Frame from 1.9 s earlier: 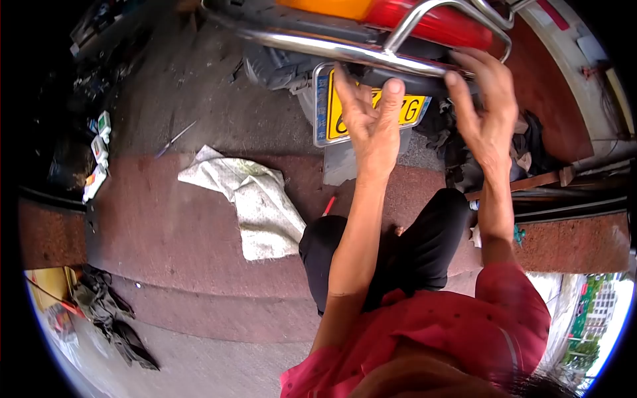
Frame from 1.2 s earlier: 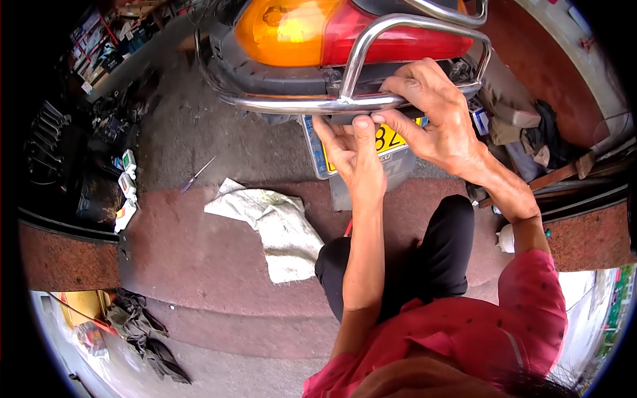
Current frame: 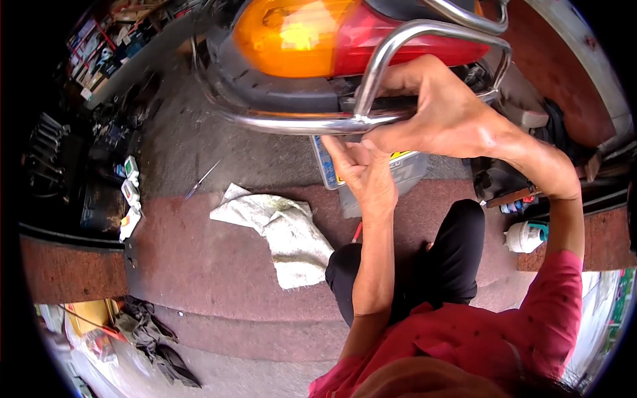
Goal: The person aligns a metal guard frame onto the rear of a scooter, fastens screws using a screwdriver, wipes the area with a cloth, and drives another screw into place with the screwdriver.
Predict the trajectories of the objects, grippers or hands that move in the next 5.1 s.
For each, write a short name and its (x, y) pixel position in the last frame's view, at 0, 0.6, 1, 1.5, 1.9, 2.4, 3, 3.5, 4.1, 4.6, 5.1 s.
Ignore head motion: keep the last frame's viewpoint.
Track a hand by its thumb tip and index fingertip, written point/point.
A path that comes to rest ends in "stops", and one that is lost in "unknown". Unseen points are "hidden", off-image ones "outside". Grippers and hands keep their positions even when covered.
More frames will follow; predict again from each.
dark grey plastic trim panel with red reflector: (398, 107) (435, 127) (465, 123) (455, 119) (412, 125) (423, 123) (433, 122) (412, 131) (429, 128) (419, 129) (413, 130)
left hand: (377, 137)/(322, 116) (380, 137)/(341, 100) (391, 140)/(363, 93) (388, 140)/(363, 89) (364, 142)/(346, 125) (372, 135)/(370, 127) (346, 145)/(334, 95) (326, 108)/(343, 83) (334, 111)/(327, 120) (386, 352)/(436, 328) outside
right hand: (375, 133)/(363, 103) (513, 96)/(498, 93) (510, 94)/(495, 88) (500, 83)/(484, 81) (482, 112)/(457, 106) (464, 119)/(440, 124) (456, 124)/(439, 108) (469, 124)/(422, 108) (464, 127)/(414, 93) (464, 133)/(416, 96) (448, 147)/(390, 104)

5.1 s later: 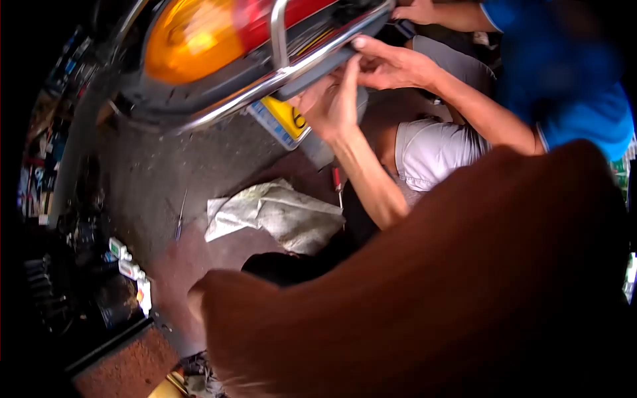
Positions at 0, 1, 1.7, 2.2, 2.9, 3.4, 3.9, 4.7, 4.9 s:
right hand: (370, 60)/(304, 52) (320, 140)/(293, 148) (292, 209)/(290, 193) (288, 211)/(290, 201) (288, 155)/(286, 147) (336, 43)/outside (313, 49)/outside outside unknown

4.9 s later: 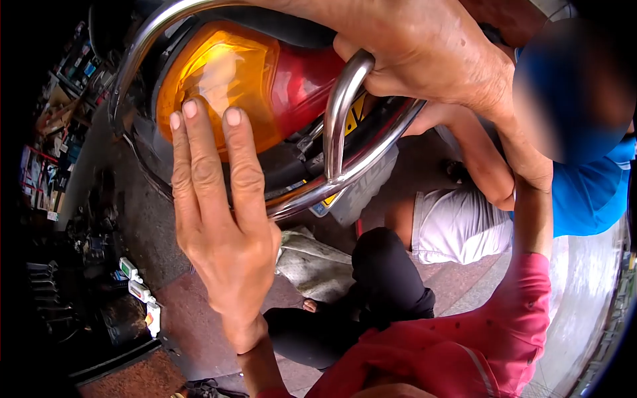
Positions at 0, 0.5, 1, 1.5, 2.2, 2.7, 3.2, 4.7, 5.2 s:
left hand: (230, 199)/(239, 104) (238, 195)/(236, 109) (237, 191)/(234, 107) (252, 173)/(247, 115) (251, 183)/(239, 124) (245, 193)/(236, 117) (255, 206)/(205, 132) (140, 200)/(119, 189) (154, 194)/(132, 182)
right hand: (347, 39)/outside (364, 52)/outside (356, 42)/outside (348, 55)/outside (343, 61)/outside (354, 49)/outside (336, 68)/outside (343, 257)/(343, 247) (343, 258)/(347, 248)

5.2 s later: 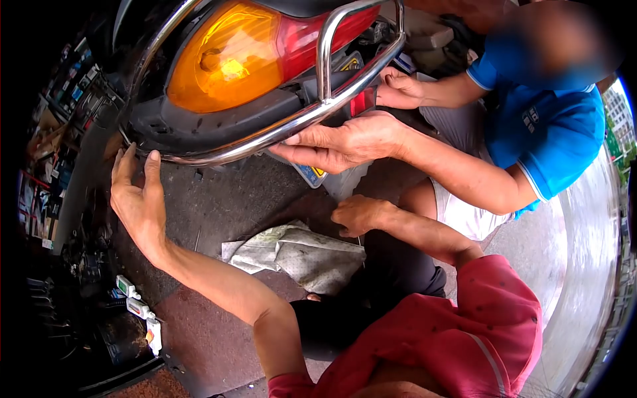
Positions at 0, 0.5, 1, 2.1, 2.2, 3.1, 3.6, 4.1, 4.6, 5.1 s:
red-handled screwdriver: (360, 245) (360, 245) (360, 245) (360, 245) (360, 245) (360, 245) (360, 245) (360, 245) (349, 211) (379, 235)
left hand: (153, 150)/(131, 146) (155, 148)/(136, 142) (160, 143)/(139, 136) (158, 154)/(139, 146) (160, 153)/(140, 145) (164, 145)/(150, 137) (140, 209)/(128, 203) (264, 256)/(249, 247) (282, 263)/(279, 260) (265, 293)/(258, 284)
right hand: (342, 232)/(345, 223) (341, 232)/(343, 222) (340, 230)/(343, 219) (341, 233)/(341, 219) (341, 232)/(342, 218) (340, 230)/(344, 218) (347, 237)/(342, 224) (356, 242)/(353, 228) (344, 229)/(338, 227) (366, 229)/(367, 227)

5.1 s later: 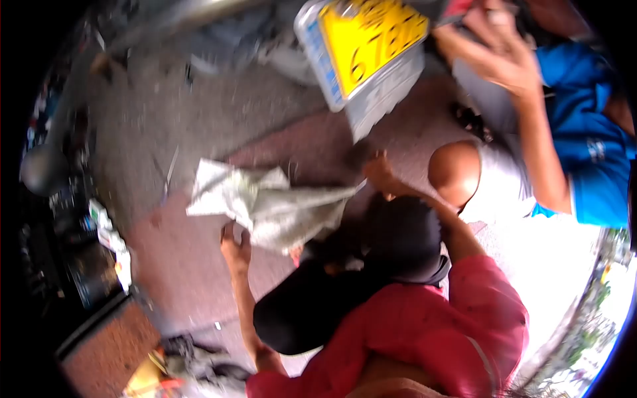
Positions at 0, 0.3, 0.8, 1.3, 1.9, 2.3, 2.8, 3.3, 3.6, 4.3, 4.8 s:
red-handled screwdriver: (389, 187) (409, 212) (466, 189) (384, 192) (377, 187) (377, 182) (364, 180) (363, 179) (365, 179) (370, 180) (352, 153)
left hand: (242, 233)/(234, 220) (207, 165)/(190, 146) unknown
right hand: (372, 174)/(373, 171) (385, 193)/(388, 190) (479, 214)/(489, 204) (412, 217)/(415, 193) (409, 205)/(411, 181) (407, 201)/(410, 179) (390, 195)/(397, 172) (387, 197)/(393, 174) (389, 199)/(397, 174) (394, 203)/(395, 180) (375, 183)/(384, 147)

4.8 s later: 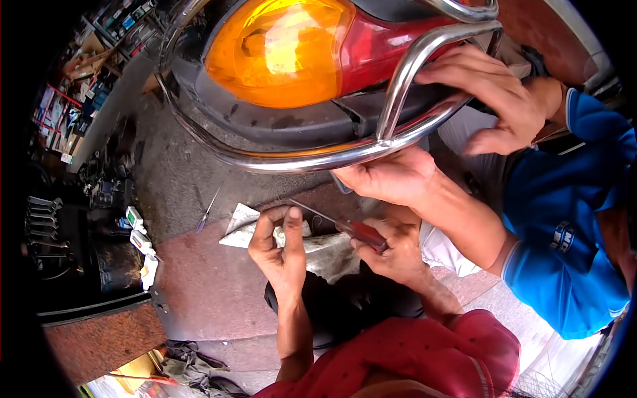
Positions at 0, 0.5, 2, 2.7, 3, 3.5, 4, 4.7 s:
red-handled screwdriver: (343, 226) (308, 221) (352, 252) (340, 275) (351, 281) (368, 279) (365, 279) (359, 279)
stained white cloth: (314, 251) (314, 251) (294, 254) (257, 281) (259, 269) stops
left hand: (292, 209)/(295, 218) (295, 208)/(310, 225) (305, 246)/(280, 228) (235, 313)/(233, 306) (283, 256)/(281, 251) (354, 222)/(357, 211) (352, 194)/(355, 189) (341, 245)/(342, 240)
right hand: (356, 246)/(365, 224) (333, 235)/(334, 222) (367, 264)/(370, 248) (356, 288)/(350, 271) (366, 297)/(360, 278) (380, 295)/(380, 276) (378, 291)/(375, 274) (371, 293)/(368, 275)

